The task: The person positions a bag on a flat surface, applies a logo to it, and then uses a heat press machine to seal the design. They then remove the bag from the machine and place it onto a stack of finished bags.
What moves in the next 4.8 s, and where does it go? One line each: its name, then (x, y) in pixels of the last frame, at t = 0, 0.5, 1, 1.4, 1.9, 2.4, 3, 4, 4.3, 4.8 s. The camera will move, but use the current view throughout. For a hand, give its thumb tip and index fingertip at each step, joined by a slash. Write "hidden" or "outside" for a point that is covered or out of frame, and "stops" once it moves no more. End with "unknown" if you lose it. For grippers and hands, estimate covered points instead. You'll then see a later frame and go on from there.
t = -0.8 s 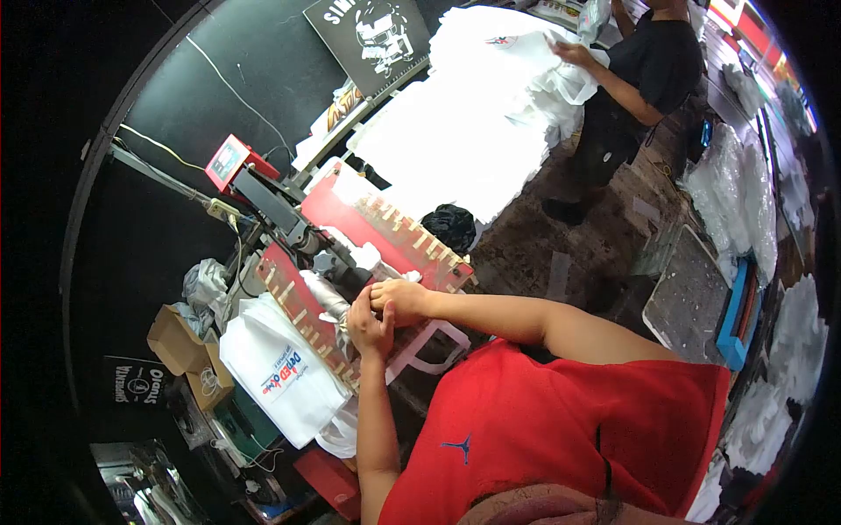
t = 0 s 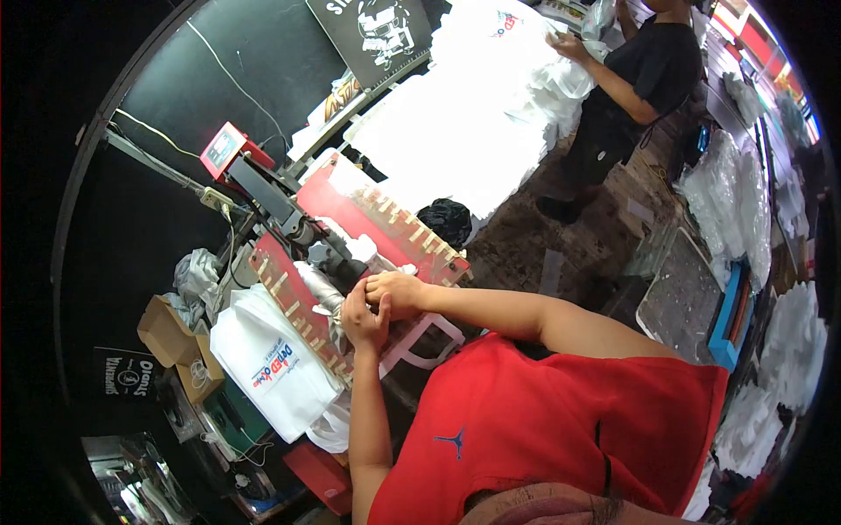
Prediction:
bunched black cloth: (444, 222) (444, 222) (444, 222) (444, 222) (444, 222) (444, 222) (444, 222) (492, 245) (490, 294) (406, 278)
left hand: (389, 290)/(366, 277) (390, 290)/(367, 277) (389, 290)/(367, 277) (388, 290)/(368, 278) (312, 246)/(285, 256) (315, 247)/(313, 259) (291, 273)/(288, 272) (442, 346)/(444, 344) (479, 316)/(463, 289) (414, 341)/(387, 325)
right hand: (377, 311)/(370, 301) (377, 310)/(374, 301) (377, 312)/(371, 301) (377, 311)/(372, 301) (376, 309)/(378, 302) (385, 341)/(383, 316) (357, 273)/(357, 267) (501, 224)/(491, 220) (505, 269)/(486, 273) (391, 282)/(386, 260)

